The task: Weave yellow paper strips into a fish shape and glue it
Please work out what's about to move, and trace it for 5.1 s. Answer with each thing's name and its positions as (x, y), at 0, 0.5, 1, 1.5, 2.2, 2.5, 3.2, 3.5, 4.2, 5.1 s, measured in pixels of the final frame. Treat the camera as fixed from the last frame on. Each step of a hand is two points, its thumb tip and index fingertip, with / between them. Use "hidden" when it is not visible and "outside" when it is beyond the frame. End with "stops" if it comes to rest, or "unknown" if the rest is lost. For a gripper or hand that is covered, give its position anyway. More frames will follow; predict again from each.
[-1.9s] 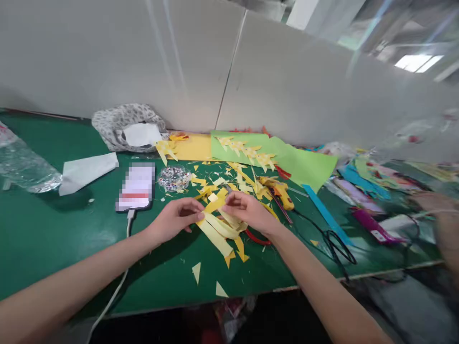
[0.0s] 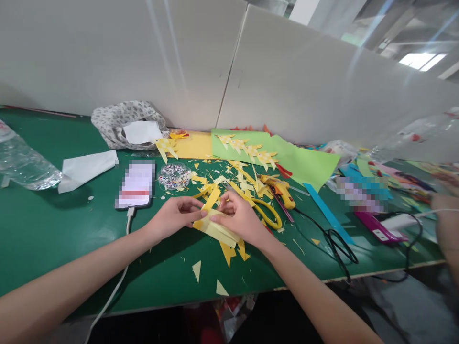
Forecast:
left hand: (207, 213)/(204, 212) (206, 215)/(204, 215) (206, 215)/(201, 213) (205, 212)/(204, 207) (207, 217)/(205, 209) (208, 220)/(206, 211) (206, 214)/(204, 205) (205, 212)/(197, 207) (206, 221)/(199, 210) (206, 218)/(193, 213)
right hand: (211, 217)/(222, 208) (213, 221)/(219, 213) (206, 217)/(214, 212) (210, 208)/(221, 204) (214, 204)/(224, 202) (214, 206)/(225, 203) (216, 214)/(226, 205) (218, 214)/(227, 202) (211, 220)/(224, 210) (213, 219)/(226, 210)

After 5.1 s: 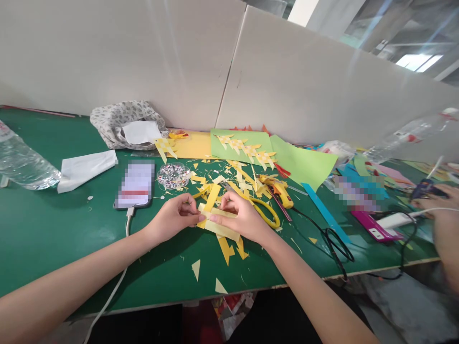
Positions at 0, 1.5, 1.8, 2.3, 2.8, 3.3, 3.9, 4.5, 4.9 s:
pale and dark yellow paper strips being woven: (217, 221) (218, 230) (218, 231) (216, 231) (215, 230) (216, 232) (216, 232) (215, 233) (213, 226)
left hand: (205, 217)/(193, 213) (209, 222)/(197, 217) (208, 223)/(197, 215) (207, 221)/(201, 209) (207, 220)/(202, 208) (207, 221)/(203, 209) (208, 222)/(204, 212) (209, 216)/(206, 219) (206, 209)/(202, 212)
right hand: (212, 218)/(225, 209) (211, 211)/(225, 206) (209, 212)/(222, 208) (212, 215)/(219, 209) (212, 215)/(221, 208) (212, 220)/(221, 212) (213, 205)/(229, 204) (212, 206)/(227, 204) (212, 209)/(225, 204)

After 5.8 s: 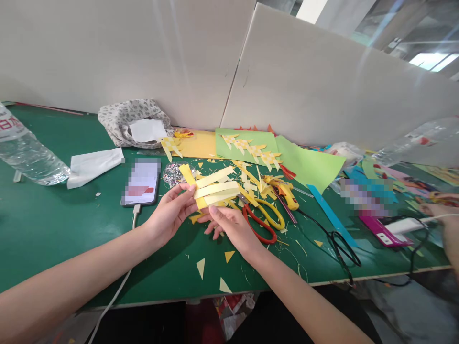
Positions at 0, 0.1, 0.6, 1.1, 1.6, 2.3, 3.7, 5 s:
pale and dark yellow paper strips being woven: (212, 189) (213, 190) (217, 197) (217, 203) (218, 212) (218, 224) (223, 223) (225, 223)
woven yellow paper fish piece: (209, 214) (209, 212) (209, 225) (209, 225) (209, 225) hidden hidden hidden
left hand: (197, 187)/(192, 190) (198, 189)/(194, 191) (201, 192)/(197, 196) (202, 194)/(198, 197) (205, 199)/(200, 202) (212, 213)/(210, 213) (213, 219)/(212, 208) (216, 219)/(213, 220)
right hand: (209, 205)/(198, 216) (211, 203)/(200, 210) (209, 210)/(208, 202) (207, 217)/(210, 200) (226, 206)/(225, 192) (211, 222)/(215, 199) (216, 217)/(219, 199) (217, 214)/(222, 195)

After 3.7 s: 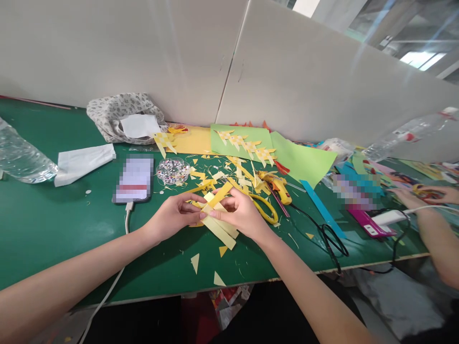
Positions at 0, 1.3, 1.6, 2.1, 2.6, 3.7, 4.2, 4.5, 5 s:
pale and dark yellow paper strips being woven: (217, 218) (219, 218) (217, 213) (216, 211) (218, 218) (191, 163) (194, 167) (194, 165) (211, 205)
woven yellow paper fish piece: hidden hidden hidden hidden hidden (203, 198) (204, 197) (203, 197) (207, 176)
left hand: (207, 214)/(206, 204) (210, 214)/(207, 215) (207, 209)/(203, 211) (206, 207)/(204, 206) (209, 213)/(208, 212) (171, 171)/(172, 168) (176, 173)/(176, 171) (176, 172)/(177, 170) (197, 193)/(195, 196)
right hand: (210, 212)/(213, 194) (210, 209)/(216, 190) (215, 202)/(223, 185) (216, 206)/(220, 188) (212, 207)/(218, 181) (204, 220)/(199, 208) (215, 173)/(211, 171) (214, 196)/(212, 192) (228, 163)/(226, 160)

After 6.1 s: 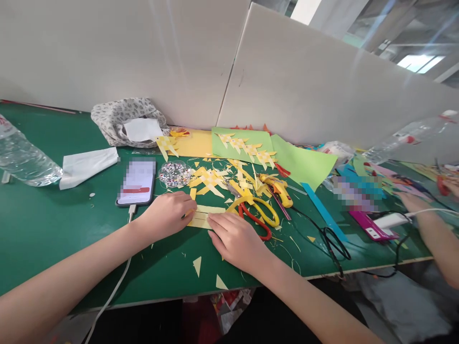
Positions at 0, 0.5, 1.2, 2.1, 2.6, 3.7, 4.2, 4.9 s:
pale and dark yellow paper strips being woven: (204, 216) (205, 216) (203, 216) (204, 216) (203, 216) (190, 214) (201, 216) (203, 217)
left hand: (190, 210)/(191, 215) (191, 215)/(191, 218) (193, 217)/(187, 211) (187, 218)/(192, 218) (188, 219)/(193, 219) (183, 229)/(194, 201) (186, 221)/(189, 219) (185, 218)/(187, 220)
right hand: (212, 233)/(203, 224) (221, 216)/(219, 217) (208, 205)/(219, 213) (215, 226)/(226, 224) (211, 223)/(223, 230) (186, 240)/(184, 210) (213, 204)/(213, 203) (209, 206)/(214, 209)

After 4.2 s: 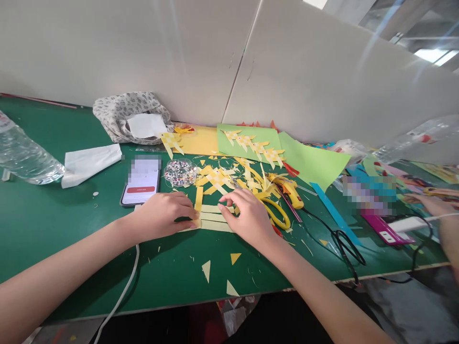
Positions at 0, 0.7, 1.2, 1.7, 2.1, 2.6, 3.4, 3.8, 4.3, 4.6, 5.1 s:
long dark yellow paper strip: (261, 195) (261, 195) (261, 195) (261, 195) (261, 195) (261, 195) (261, 195) (246, 193) (229, 225) (215, 235) (212, 242)
right hand: (222, 205)/(222, 205) (218, 208)/(223, 210) (220, 207)/(216, 206) (210, 210)/(210, 207) (213, 210)/(210, 207) (210, 216)/(201, 190) (228, 210)/(209, 202) (266, 190)/(248, 188) (217, 205)/(222, 195) (210, 216)/(213, 219) (215, 218)/(213, 222)

